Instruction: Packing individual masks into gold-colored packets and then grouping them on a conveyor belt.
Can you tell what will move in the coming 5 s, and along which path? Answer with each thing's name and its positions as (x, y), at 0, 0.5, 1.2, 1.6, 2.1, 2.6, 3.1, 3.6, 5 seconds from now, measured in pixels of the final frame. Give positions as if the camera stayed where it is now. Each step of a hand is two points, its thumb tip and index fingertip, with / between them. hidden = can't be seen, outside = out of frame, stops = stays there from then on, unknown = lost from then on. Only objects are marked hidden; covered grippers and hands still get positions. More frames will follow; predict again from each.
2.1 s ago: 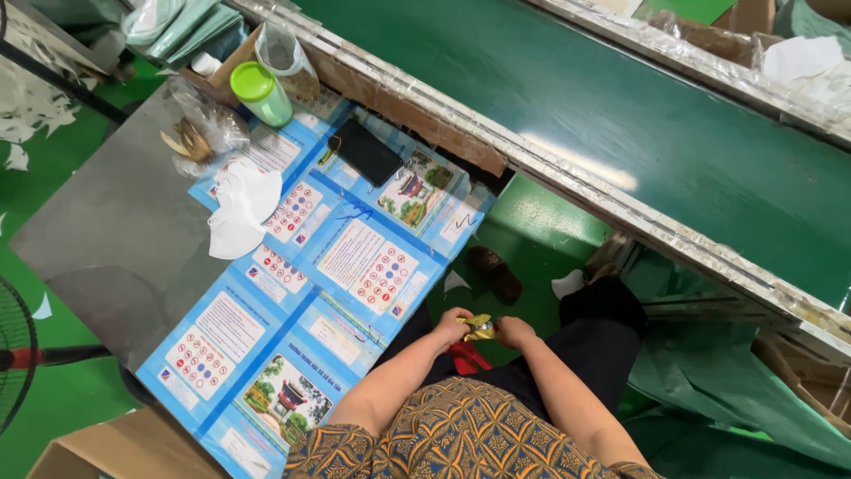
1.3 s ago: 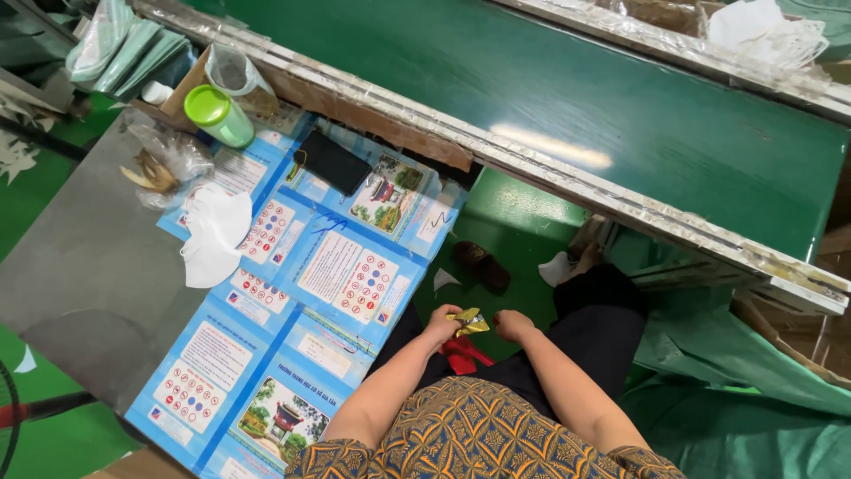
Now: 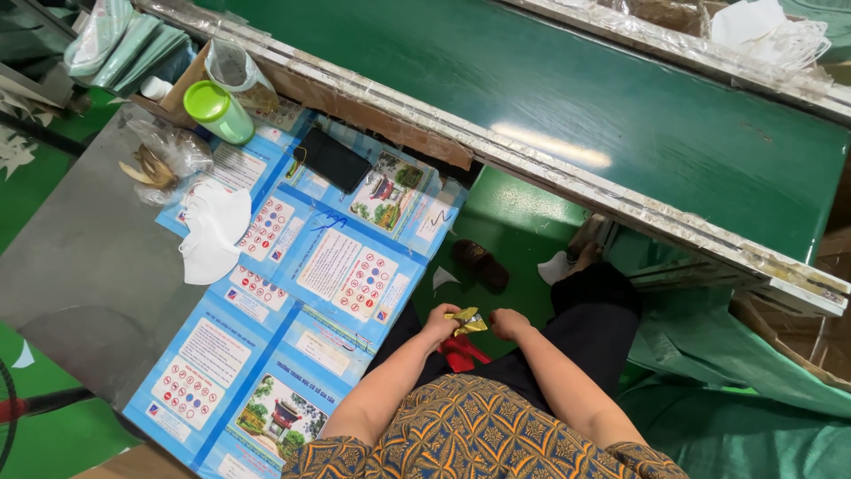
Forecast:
left hand: (460, 322)/(461, 309) (461, 321)/(461, 309) (461, 320)/(461, 309) (462, 319)/(461, 309) (461, 321)/(460, 310) (452, 309)/(448, 299) (464, 317)/(463, 308) (466, 315)/(465, 307) (461, 319)/(458, 307)
right hand: (496, 326)/(489, 320) (497, 325)/(490, 320) (496, 325)/(489, 320) (496, 324)/(489, 319) (495, 326)/(489, 320) (479, 305)/(483, 300) (462, 316)/(460, 307) (463, 319)/(466, 309) (461, 329)/(467, 318)

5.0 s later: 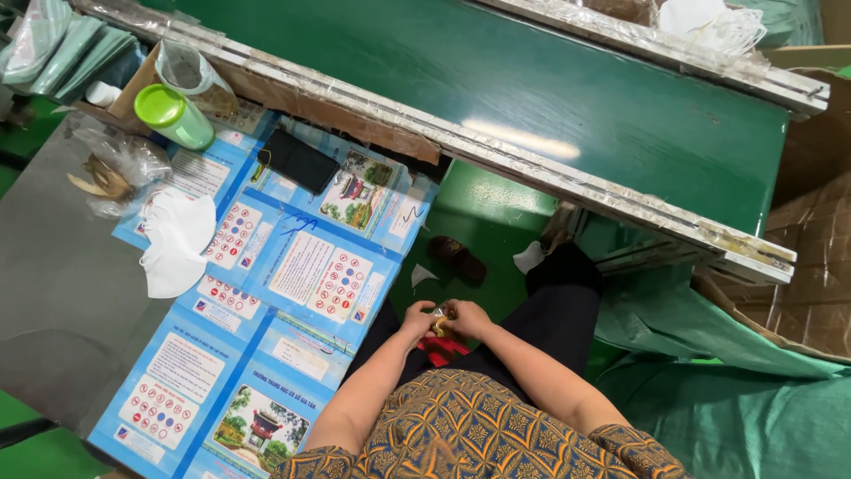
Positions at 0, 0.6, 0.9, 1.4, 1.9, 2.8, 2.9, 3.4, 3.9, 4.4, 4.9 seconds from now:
round brown cracker: hidden hidden (450, 300) (508, 424) (439, 397) hidden hidden hidden hidden hidden hidden
banana peel: (102, 180) (102, 180) (102, 180) (102, 180) hidden hidden hidden hidden hidden hidden (138, 214)
left hand: (441, 315)/(437, 303) (442, 313)/(438, 304) (432, 309)/(429, 298) (431, 316)/(440, 307) (437, 313)/(445, 304) (433, 264)/(433, 254) (436, 265)/(445, 256) (395, 260)/(369, 245) (207, 424)/(209, 424) (260, 413)/(243, 416) (263, 414)/(241, 419)
right hand: (441, 325)/(447, 313) (442, 322)/(445, 310) (444, 303)/(455, 298) (537, 380)/(504, 370) (434, 441)/(453, 445) (434, 242)/(428, 246) (428, 237)/(419, 237) (342, 232)/(339, 243) (263, 215)/(233, 220) (197, 223)/(202, 208) (127, 201)/(132, 204)

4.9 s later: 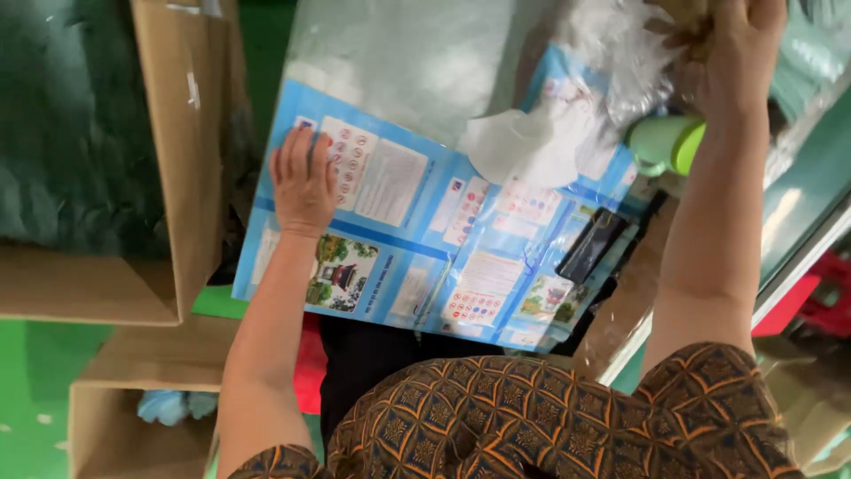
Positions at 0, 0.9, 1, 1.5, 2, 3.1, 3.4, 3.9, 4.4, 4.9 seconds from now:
banana peel: (685, 33) (296, 435) (280, 433) outside (211, 475) (352, 127) (315, 134) hidden hidden hidden
left hand: (329, 164)/(321, 136) (327, 305)/(380, 284) (325, 291)/(369, 277) (276, 355)/(291, 315) (240, 338)/(277, 293) (387, 103)/(372, 77) (355, 118)/(338, 94) (297, 166)/(292, 158) (252, 195)/(251, 189) (247, 259)/(250, 242)
right hand: outside/(694, 1) (331, 351)/(334, 341) (321, 377)/(307, 362) (280, 438)/(301, 430) (255, 414)/(235, 359) (448, 181)/(488, 151) (368, 186)/(388, 145) (263, 320)/(248, 276) (230, 338)/(202, 298) (304, 251)/(307, 206)

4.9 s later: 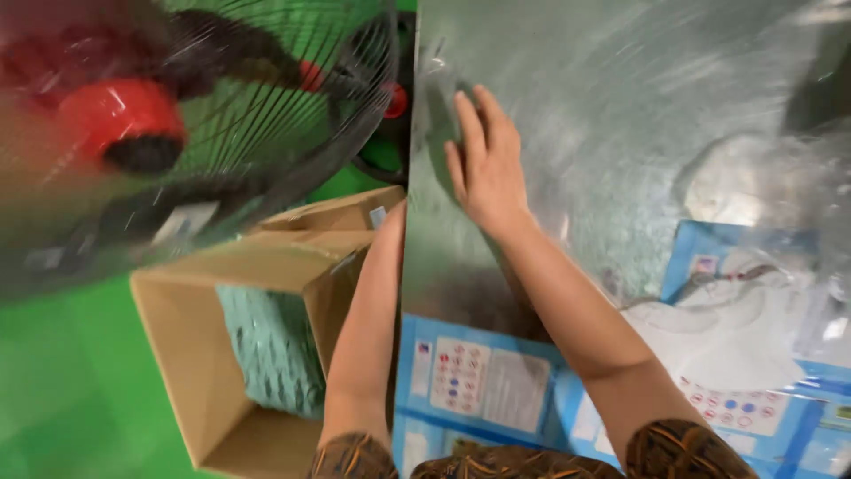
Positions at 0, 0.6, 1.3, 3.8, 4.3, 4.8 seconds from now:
red plastic stool: hidden hidden hidden (426, 391) (458, 456) outside
left hand: (407, 169)/(414, 159) (453, 278)/(453, 254) (395, 267)/(384, 238) unknown
right hand: (444, 148)/(454, 100) (393, 218)/(402, 164) outside (444, 478)/(437, 468) outside/(460, 478) outside

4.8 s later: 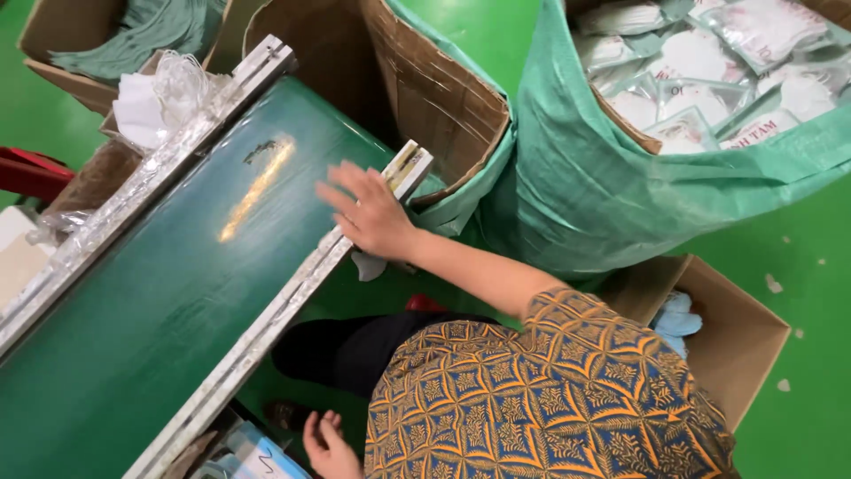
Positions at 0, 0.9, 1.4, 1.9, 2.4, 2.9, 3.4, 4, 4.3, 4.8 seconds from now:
left hand: (324, 420)/(314, 413) (165, 375)/(126, 379) (193, 355)/(158, 364) (196, 353)/(164, 360) (192, 358)/(167, 359) (184, 359)/(161, 358) (181, 359)/(156, 359) (177, 358)/(152, 357) stops
right hand: (340, 235)/(316, 226) (320, 219)/(307, 178) (308, 216)/(289, 171) (291, 211)/(277, 171) (291, 214)/(278, 172) (288, 215)/(275, 176) (287, 213)/(273, 171) stops

